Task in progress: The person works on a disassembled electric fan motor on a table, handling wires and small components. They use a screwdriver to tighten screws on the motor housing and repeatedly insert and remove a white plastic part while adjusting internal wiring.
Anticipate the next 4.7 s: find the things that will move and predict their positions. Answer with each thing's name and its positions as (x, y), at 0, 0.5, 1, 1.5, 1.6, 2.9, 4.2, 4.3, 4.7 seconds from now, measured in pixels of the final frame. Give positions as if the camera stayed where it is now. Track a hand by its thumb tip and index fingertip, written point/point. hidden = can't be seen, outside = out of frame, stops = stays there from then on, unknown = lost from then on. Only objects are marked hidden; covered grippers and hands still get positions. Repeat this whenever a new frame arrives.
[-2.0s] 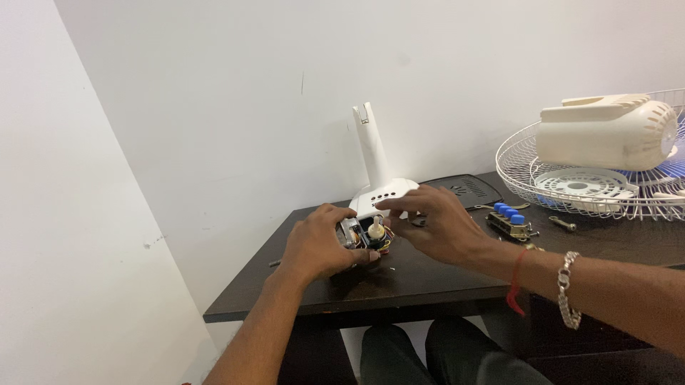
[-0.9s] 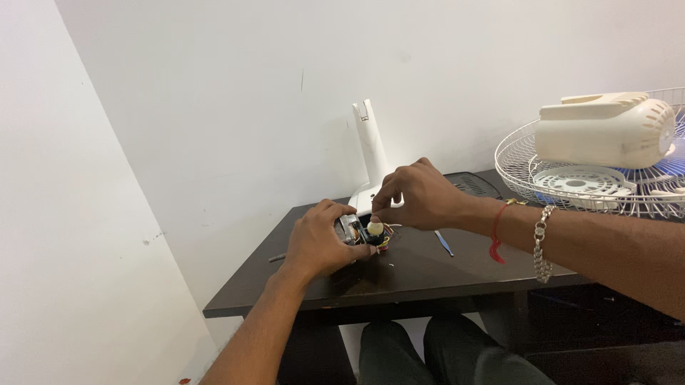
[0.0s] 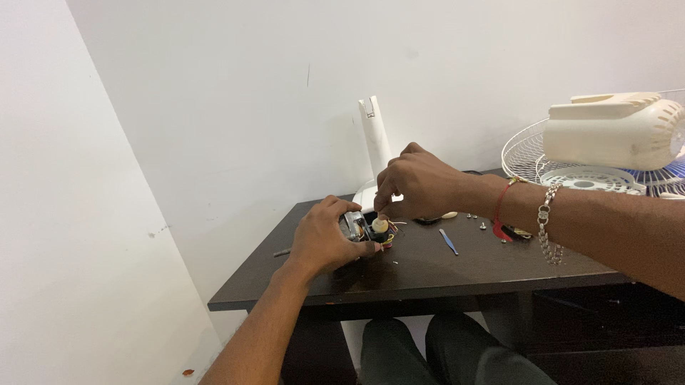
metal fan motor with wires: (364, 228) (365, 228) (358, 230) (352, 226) (349, 226) (364, 236) (363, 236) (364, 234) (357, 230)
left hand: (379, 255)/(355, 214) (381, 255)/(357, 214) (363, 254)/(345, 220) (369, 248)/(337, 213) (368, 248)/(333, 214) (370, 260)/(354, 210) (377, 262)/(354, 212) (377, 261)/(355, 209) (368, 265)/(346, 208)
right hand: (387, 218)/(385, 218) (385, 219)/(388, 217) (388, 217)/(388, 212) (383, 203)/(384, 207) (393, 192)/(392, 202) (393, 249)/(392, 220) (396, 251)/(393, 225) (396, 248)/(390, 223) (401, 242)/(406, 230)

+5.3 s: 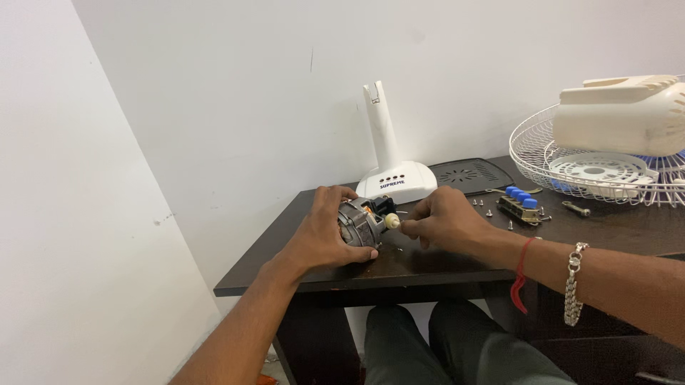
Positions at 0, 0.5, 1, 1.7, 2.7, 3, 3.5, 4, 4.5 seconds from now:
white plastic gear shaft: (393, 221) (395, 223) (402, 207) (401, 210) (403, 212) (422, 207) (423, 213) (424, 219) (424, 224)
left hand: (372, 259)/(352, 198) (374, 258)/(352, 198) (370, 249)/(341, 197) (370, 244)/(339, 198) (372, 247)/(339, 198) stops
right hand: (405, 230)/(412, 234) (405, 236)/(411, 231) (421, 220)/(422, 219) (420, 218)/(422, 214) (408, 194)/(409, 197) (408, 194)/(410, 201) (403, 218)/(396, 195) (410, 232)/(403, 210) (447, 208)/(444, 202)

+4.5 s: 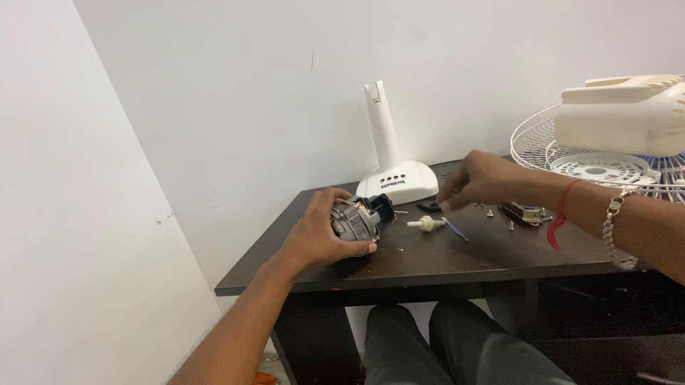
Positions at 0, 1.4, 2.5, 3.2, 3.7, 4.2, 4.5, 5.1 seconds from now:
white plastic gear shaft: (426, 224) (396, 217) (386, 218) (386, 218) (387, 218) (395, 221) stops
right hand: (449, 207)/(445, 201) (407, 227)/(413, 223) (387, 221)/(402, 226) (394, 223)/(406, 226) (452, 172)/(459, 168) (453, 226)/(459, 221) (462, 224)/(465, 218) (437, 225)/(442, 222)

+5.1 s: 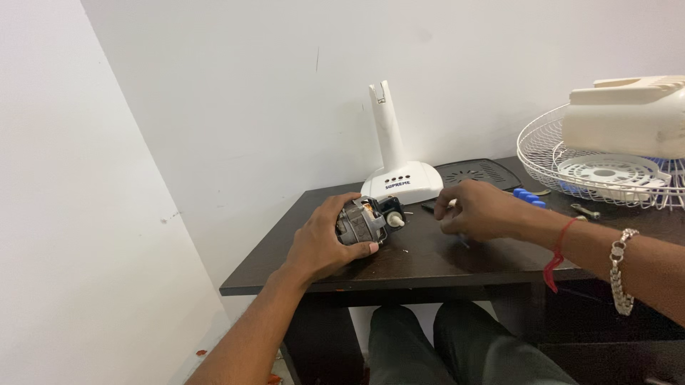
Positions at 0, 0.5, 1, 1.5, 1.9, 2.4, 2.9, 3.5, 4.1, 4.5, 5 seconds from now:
round white plastic disc: hidden hidden hidden hidden hidden (455, 200) (456, 201) (430, 205) (450, 205) (462, 206) (462, 206)
black gearbox cover: (430, 207) (430, 207) (430, 207) (430, 207) (430, 207) (430, 207) (430, 207) (430, 207) (430, 207) (430, 207) (431, 190)
right hand: (439, 227)/(444, 224) (404, 235)/(412, 214) (403, 230)/(403, 221) (401, 231)/(408, 229) (441, 225)/(440, 221) (463, 205)/(467, 202) (458, 204)/(446, 191) (427, 225)/(423, 194) (456, 203)/(447, 193) (444, 207)/(442, 195) (442, 191)/(437, 183)

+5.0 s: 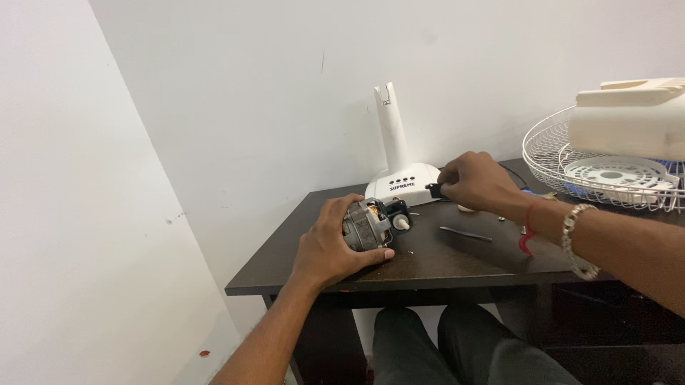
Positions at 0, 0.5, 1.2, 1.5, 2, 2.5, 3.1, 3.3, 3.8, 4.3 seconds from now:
metal fan motor with wires: (372, 224) (372, 224) (374, 226) (373, 227) (383, 214) stops
white plastic gear shaft: (400, 222) (400, 221) (403, 225) (405, 226) (414, 212) (413, 209) (415, 210) (414, 209) (417, 199) (416, 200)
black gearbox cover: (436, 190) (432, 203) (420, 209) (423, 205) (425, 192) (424, 192) (417, 199) (419, 194) (411, 195) (411, 201)
left hand: (393, 258)/(357, 201) (392, 258)/(358, 200) (387, 260)/(358, 202) (392, 255)/(360, 206) (402, 229)/(368, 204) stops
right hand: (446, 192)/(441, 184) (447, 203)/(437, 190) (432, 198)/(417, 197) (435, 194)/(419, 194) (434, 181)/(421, 179) (432, 185)/(427, 172) (432, 189)/(422, 181) (433, 183)/(421, 176) (424, 185)/(413, 179) (421, 191)/(412, 185)

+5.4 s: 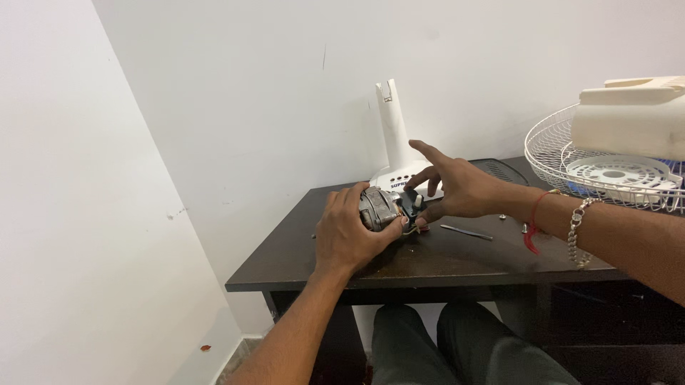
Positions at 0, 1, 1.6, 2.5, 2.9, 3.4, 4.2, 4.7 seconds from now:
small silver screw: (524, 228) (524, 228) (524, 228) (524, 228) (524, 228) (524, 228) (487, 194) (463, 172)
left hand: (402, 224)/(366, 189) (400, 225)/(388, 195) (402, 228)/(386, 196) (401, 221)/(378, 190) (387, 206)/(371, 189) stops
right hand: (414, 228)/(410, 138) (408, 228)/(407, 146) (411, 235)/(404, 148) (468, 178)/(464, 163) (513, 192)/(505, 176) (511, 202)/(500, 192) (519, 225)/(510, 222) (472, 172)/(453, 168)

